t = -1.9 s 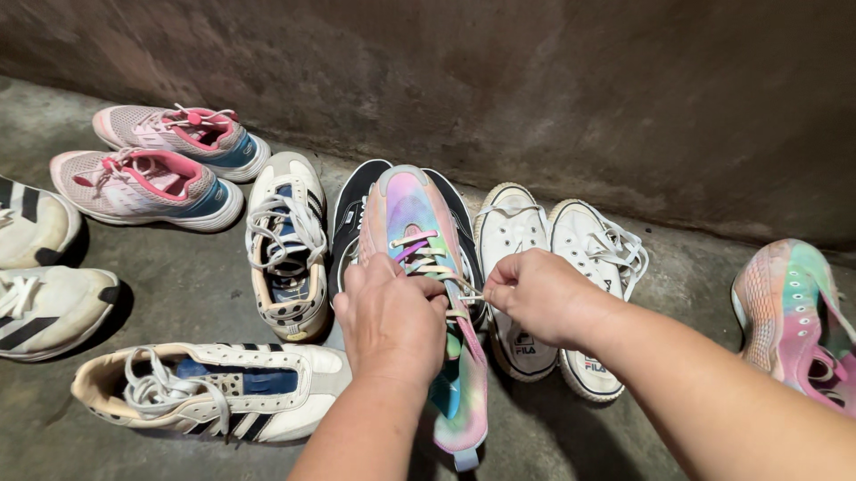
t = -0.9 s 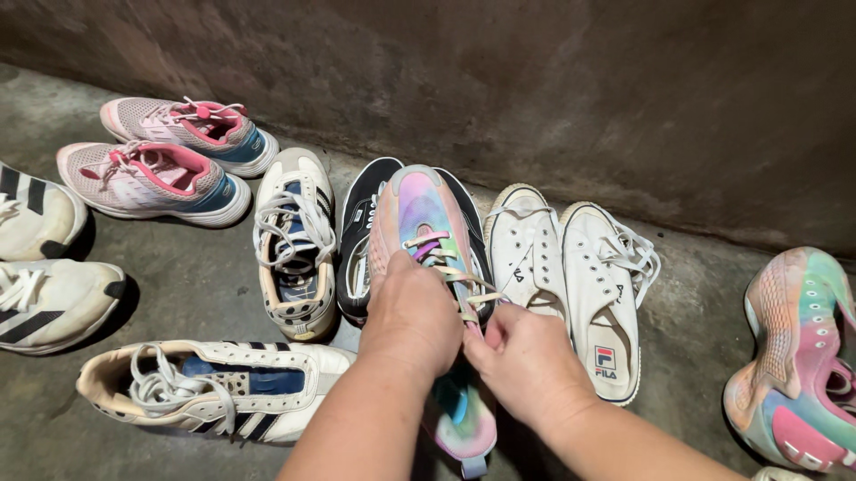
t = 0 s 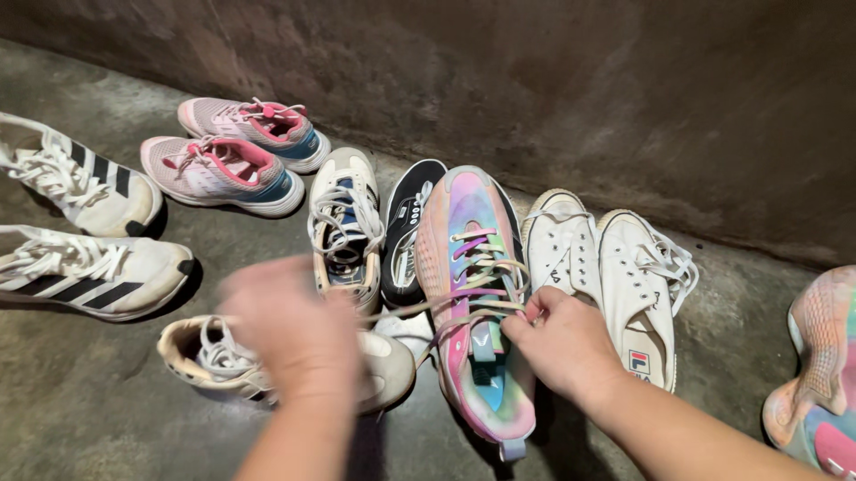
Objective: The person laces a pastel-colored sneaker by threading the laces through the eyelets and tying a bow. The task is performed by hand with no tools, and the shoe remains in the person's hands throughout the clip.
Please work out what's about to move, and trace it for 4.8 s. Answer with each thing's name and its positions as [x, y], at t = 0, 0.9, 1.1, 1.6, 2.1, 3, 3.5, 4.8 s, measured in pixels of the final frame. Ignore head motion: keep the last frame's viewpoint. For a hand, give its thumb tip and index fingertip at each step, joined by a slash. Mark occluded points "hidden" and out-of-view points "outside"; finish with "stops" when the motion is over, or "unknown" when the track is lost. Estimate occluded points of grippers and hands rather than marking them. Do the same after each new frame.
pastel tie-dye sneaker: [475, 301] [480, 302] [482, 303] [481, 302] [484, 290] [491, 309] [491, 309] [478, 306]
pastel multicolored shoelace: [471, 291] [480, 288] [481, 290] [479, 295] [487, 281] [494, 294] [490, 291] [479, 285]
left hand: [331, 297]/[308, 272] [432, 296]/[396, 282] [437, 285]/[394, 273] [440, 301]/[428, 316] [467, 316]/[467, 327] [434, 280]/[454, 291] [443, 308]/[456, 323] [419, 281]/[436, 303]
right hand: [511, 321]/[532, 324] [508, 310]/[531, 318] [511, 309]/[522, 291] [512, 294]/[514, 284] [488, 304]/[471, 337] [494, 304]/[475, 327] [507, 255]/[480, 268] [500, 399]/[520, 419]

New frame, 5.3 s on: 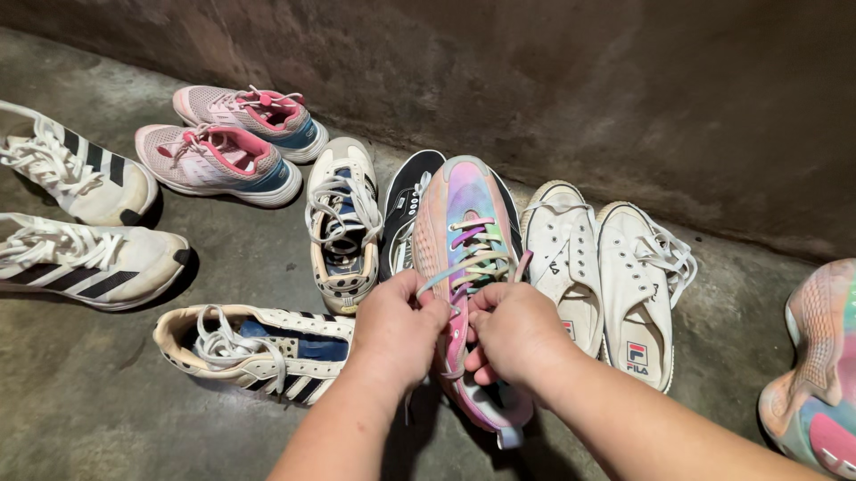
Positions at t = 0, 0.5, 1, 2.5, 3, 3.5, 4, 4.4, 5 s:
left hand: [443, 304]/[434, 313] [442, 310]/[451, 306] [475, 349]/[434, 279] [468, 319]/[434, 286] [461, 321]/[433, 288] [473, 316]/[440, 277] [446, 224]/[445, 240] [382, 185]/[399, 194] [359, 300]/[338, 317]
right hand: [471, 312]/[462, 319] [463, 314]/[458, 318] [465, 310]/[461, 325] [521, 290]/[520, 271] [517, 276]/[532, 280] [526, 266]/[535, 292] [544, 250]/[550, 257] [498, 308]/[523, 303] [508, 293]/[509, 284]

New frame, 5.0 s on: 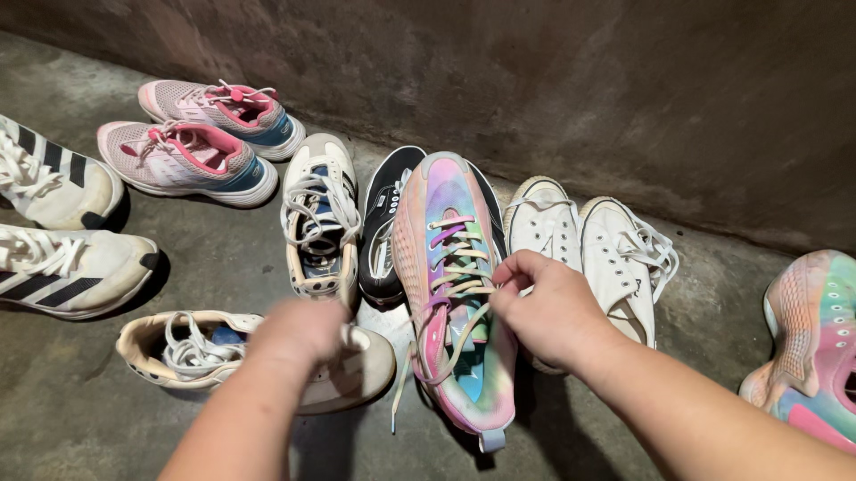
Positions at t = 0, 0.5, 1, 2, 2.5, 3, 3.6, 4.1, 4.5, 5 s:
pastel multicolored shoelace: [460, 281] [466, 273] [471, 268] [469, 271] [469, 283] [463, 256] [469, 277] [468, 282] stops
left hand: [340, 304]/[319, 322] [433, 266]/[431, 259] [459, 265]/[445, 266] [449, 254]/[431, 267] [447, 287]/[433, 285] [470, 291]/[458, 281] [448, 284]/[433, 289] [459, 298]/[437, 288] [447, 280]/[437, 295] [448, 301]/[434, 303]
right hand: [495, 295]/[496, 285] [501, 261]/[494, 256] [482, 268]/[493, 269] [481, 253]/[484, 274] [502, 290]/[507, 288] [478, 281]/[472, 269] [481, 275]/[488, 292] [485, 303]/[501, 295] [486, 283]/[488, 296] [505, 300]/[503, 305]

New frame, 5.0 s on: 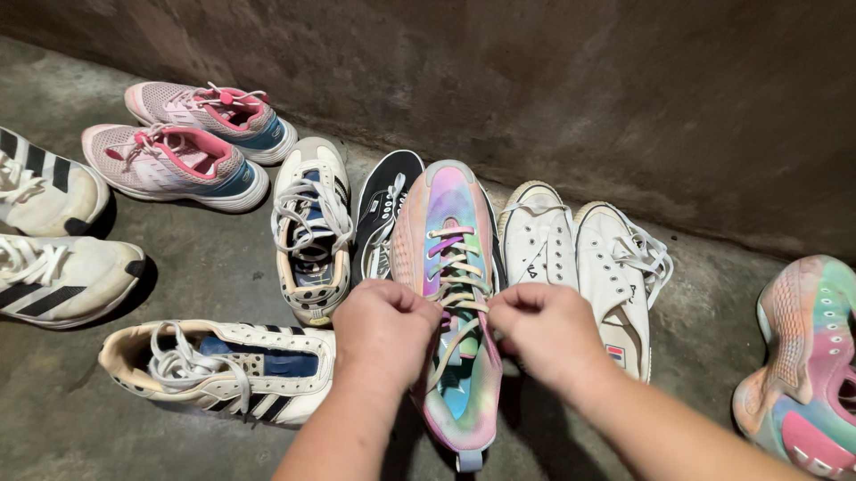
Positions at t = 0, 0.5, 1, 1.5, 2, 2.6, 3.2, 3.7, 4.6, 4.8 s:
pastel tie-dye sneaker: [455, 301] [451, 296] [452, 296] [449, 294] [450, 294] [448, 297] [443, 284] [449, 269] [444, 260] [442, 271]
pastel multicolored shoelace: [460, 291] [452, 280] [453, 286] [451, 280] [454, 286] [453, 294] [455, 280] [464, 263] [446, 251] [448, 256]
left hand: [437, 307]/[422, 309] [428, 299]/[421, 299] [447, 318]/[416, 303] [443, 318]/[416, 309] [436, 317]/[417, 318] [444, 327]/[408, 298] [472, 346]/[464, 343] [474, 324]/[459, 332] [467, 307]/[458, 309] [416, 309]/[396, 308]
right hand: [494, 305]/[492, 310] [480, 312]/[481, 314] [471, 309]/[489, 305] [465, 300]/[485, 307] [488, 296]/[480, 313] [477, 329]/[509, 335] [487, 336]/[500, 338] [490, 313]/[504, 320] [463, 316]/[476, 277] [470, 309]/[474, 284]

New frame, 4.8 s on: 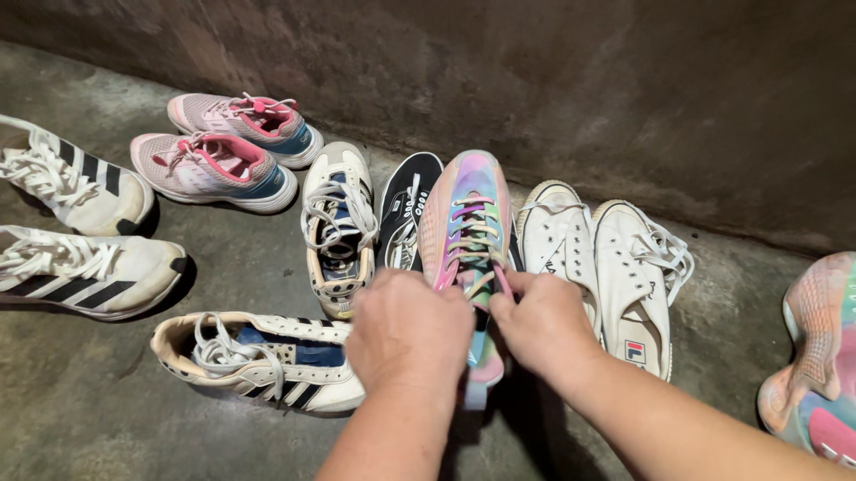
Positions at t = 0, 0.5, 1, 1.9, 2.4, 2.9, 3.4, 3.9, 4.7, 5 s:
pastel multicolored shoelace: [475, 250] [469, 242] [480, 255] [474, 256] [469, 262] [444, 248] [461, 257] [473, 252] [479, 249] [481, 257]
left hand: [446, 300]/[425, 299] [484, 291]/[471, 290] [472, 288]/[458, 274] [464, 293]/[442, 279] [458, 303]/[439, 296] [373, 302]/[372, 303] [417, 282]/[415, 280] [441, 291]/[426, 283] [432, 292]/[426, 283] [449, 306]/[432, 282]
right hand: [497, 301]/[500, 278] [490, 305]/[487, 283] [519, 288]/[512, 268] [505, 287]/[512, 273] [482, 256]/[468, 269] [490, 230]/[474, 209] [469, 294]/[462, 304] [468, 297]/[455, 304] [465, 299]/[455, 305] [465, 305]/[459, 317]

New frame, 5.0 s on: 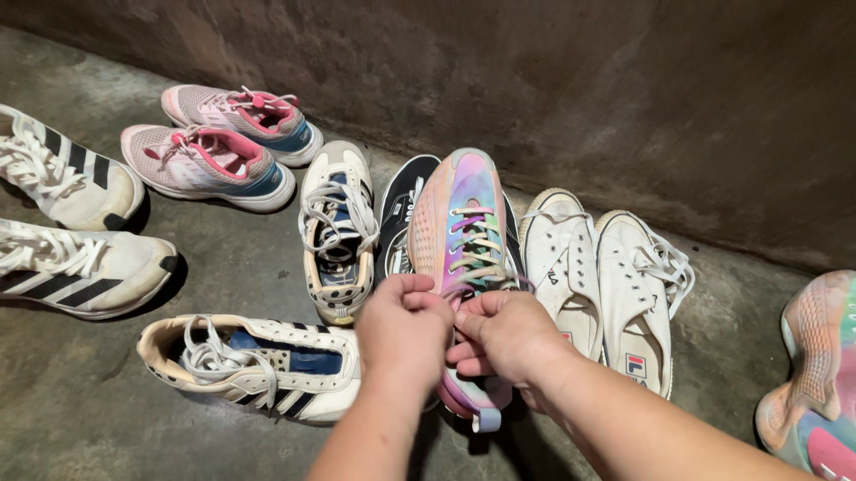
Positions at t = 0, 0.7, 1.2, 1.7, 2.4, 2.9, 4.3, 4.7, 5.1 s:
pastel multicolored shoelace: [476, 265] [476, 275] [458, 276] [479, 261] [502, 248] [490, 263] [475, 270] stops
left hand: [442, 314]/[425, 289] [446, 312]/[412, 288] [439, 279]/[424, 266] [471, 236]/[461, 266] [483, 238]/[485, 259] [489, 314]/[500, 327] [512, 310]/[498, 306] [514, 311]/[499, 303] [497, 305]/[502, 296]
right hand: [459, 313]/[452, 325] [592, 291]/[596, 296] [640, 381]/[638, 375] [511, 261]/[499, 299] [698, 112]/[682, 127] [595, 211]/[596, 242] [530, 294]/[548, 294] [527, 298]/[556, 314] [525, 297]/[550, 310]

